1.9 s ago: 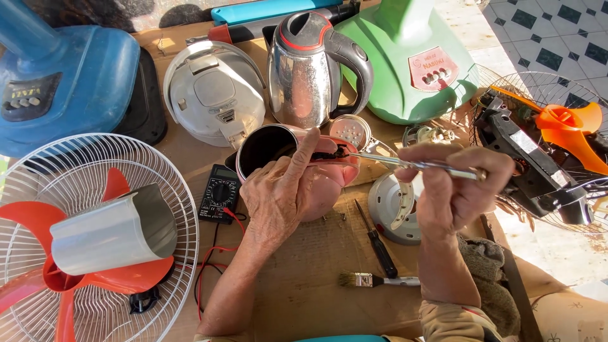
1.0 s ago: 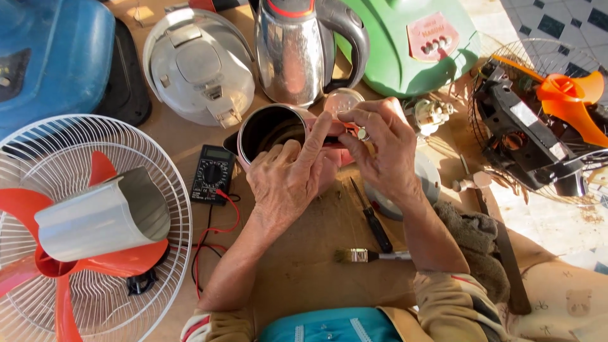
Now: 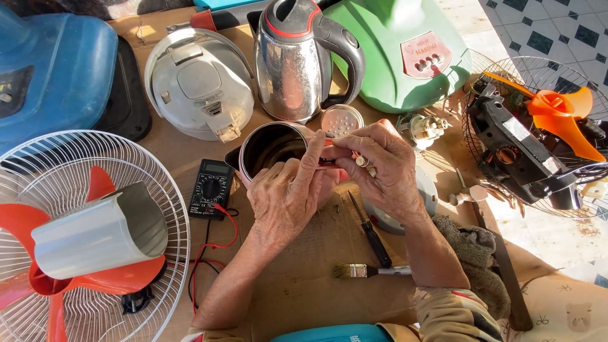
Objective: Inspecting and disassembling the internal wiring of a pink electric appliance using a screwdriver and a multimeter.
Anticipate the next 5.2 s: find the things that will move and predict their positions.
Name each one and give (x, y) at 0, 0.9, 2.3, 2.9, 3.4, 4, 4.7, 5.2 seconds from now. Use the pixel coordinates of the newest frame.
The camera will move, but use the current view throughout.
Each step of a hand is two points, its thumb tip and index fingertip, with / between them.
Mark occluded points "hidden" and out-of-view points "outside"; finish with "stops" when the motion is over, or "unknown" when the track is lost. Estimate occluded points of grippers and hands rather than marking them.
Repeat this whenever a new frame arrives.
pink electric kettle: (288, 163) (288, 162) (287, 169) (285, 174) (283, 172) (282, 173) stops
clear-handled tester screwdriver: (359, 161) (354, 158) (356, 149) (343, 167) (351, 168) (350, 157) (345, 159) (344, 160)
left hand: (319, 167)/(323, 135) (322, 165)/(312, 132) (301, 161)/(288, 169) (299, 161)/(287, 171) (303, 162)/(289, 171) (299, 161)/(294, 178) (299, 163)/(289, 182) (294, 165)/(289, 180)
right hand: (334, 155)/(335, 139) (333, 153)/(331, 140) (328, 144)/(320, 139) (329, 148)/(315, 138) (333, 149)/(318, 137) (318, 147)/(320, 151) (311, 149)/(323, 151) (312, 148)/(323, 151)

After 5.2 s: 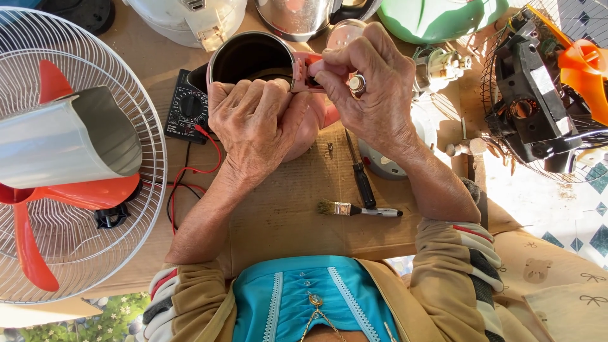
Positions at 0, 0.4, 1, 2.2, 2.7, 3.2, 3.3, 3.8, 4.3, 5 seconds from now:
pink electric kettle: (271, 92) (270, 94) (272, 99) (273, 92) (273, 89) (272, 90) (267, 96) (271, 94) (264, 97) (258, 98)
clear-handled tester screwdriver: (354, 84) (356, 89) (359, 106) (375, 78) (374, 74) (369, 73) (368, 72) (374, 70) (444, 133) (405, 105)
left hand: (292, 82)/(284, 102) (291, 89)/(281, 105) (306, 96)/(290, 88) (320, 78)/(325, 47) (309, 93)/(329, 34) (300, 79)/(291, 30) (297, 80)/(290, 35) (326, 95)/(272, 41) (286, 96)/(251, 123) (277, 103)/(244, 133)
right hand: (317, 62)/(329, 69) (320, 68)/(330, 78) (323, 82)/(331, 80) (335, 81)/(335, 58) (331, 72)/(332, 52) (329, 65)/(324, 47) (319, 67)/(316, 53) (344, 74)/(338, 35) (438, 146)/(426, 121) (424, 122)/(417, 114)

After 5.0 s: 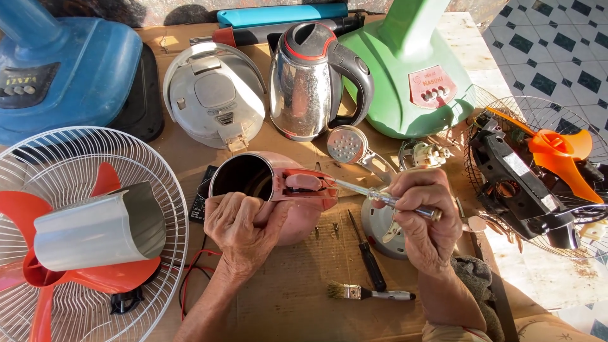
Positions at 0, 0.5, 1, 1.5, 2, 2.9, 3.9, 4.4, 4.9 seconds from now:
pink electric kettle: (274, 195) (276, 186) (277, 173) (274, 172) (274, 173) (274, 175) (272, 174) (264, 175) (280, 183)
clear-handled tester screwdriver: (388, 199) (393, 184) (391, 181) (383, 178) (385, 178) (381, 171) (384, 179) (403, 188) (421, 218)
left hand: (288, 199)/(261, 222) (289, 180)/(262, 205) (291, 168)/(264, 191) (288, 168)/(260, 191) (288, 169)/(260, 191) (288, 170)/(259, 193) (283, 168)/(255, 191) (253, 165)/(226, 186) (243, 171)/(219, 199)
right hand: (404, 212)/(399, 204) (421, 198)/(412, 189) (409, 190)/(408, 186) (405, 188)/(401, 183) (409, 187)/(405, 181) (405, 176)/(400, 171) (412, 182)/(406, 178) (417, 197)/(429, 189) (434, 227)/(455, 224)

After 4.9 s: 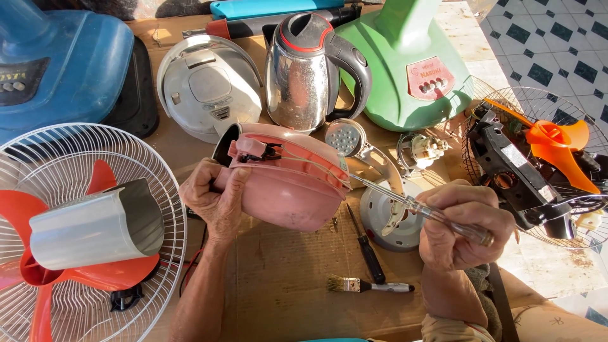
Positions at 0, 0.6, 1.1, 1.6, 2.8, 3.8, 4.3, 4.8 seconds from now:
pink electric kettle: (280, 176) (272, 177) (290, 182) (292, 167) (282, 166) (291, 175) stops
clear-handled tester screwdriver: (423, 210) (393, 194) (401, 207) (404, 205) (437, 235) (377, 203) (373, 214) (380, 217)
left hand: (243, 164)/(219, 193) (220, 172)/(216, 192) (261, 182)/(246, 196) (288, 169)/(268, 183) (301, 173)/(270, 195) (326, 189)/(298, 205) (322, 191)/(297, 207) (320, 196)/(301, 209)
right hand: (435, 219)/(457, 215) (419, 196)/(414, 192) (428, 204)/(421, 199) (433, 202)/(427, 198) (465, 242)/(487, 241) (370, 206)/(381, 199) (367, 220)/(375, 215) (373, 221)/(396, 221)

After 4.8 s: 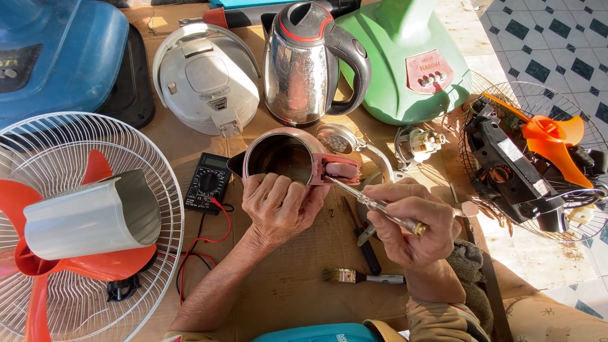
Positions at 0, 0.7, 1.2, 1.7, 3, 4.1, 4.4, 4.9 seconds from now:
clear-handled tester screwdriver: (378, 207) (388, 184) (388, 172) (365, 163) (336, 181) (344, 180) (344, 187) (355, 201)
left hand: (318, 187)/(299, 200) (323, 193)/(304, 208) (323, 192)/(304, 203) (318, 193)/(303, 195) (323, 194)/(308, 193) (321, 192)/(306, 190) (319, 190)/(305, 188) (314, 196)/(301, 200)
right hand: (372, 211)/(394, 211) (385, 182)/(406, 179) (376, 169)/(408, 157) (351, 166)/(365, 141) (326, 191)/(334, 178) (332, 193)/(343, 180) (337, 198)/(346, 186) (343, 217)/(357, 212)

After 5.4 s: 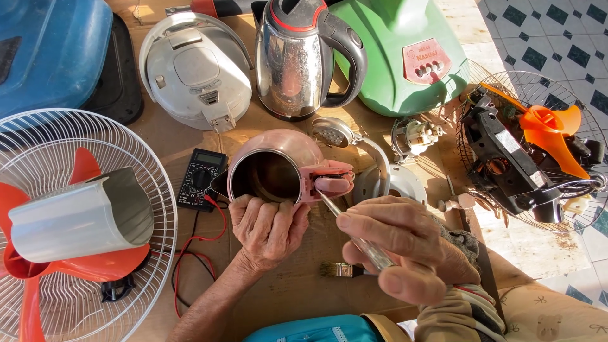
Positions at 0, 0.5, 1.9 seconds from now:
clear-handled tester screwdriver: (359, 239) (357, 216) (364, 213)
right hand: (344, 250)/(392, 271) (348, 232)/(377, 230) (365, 216)/(383, 209)

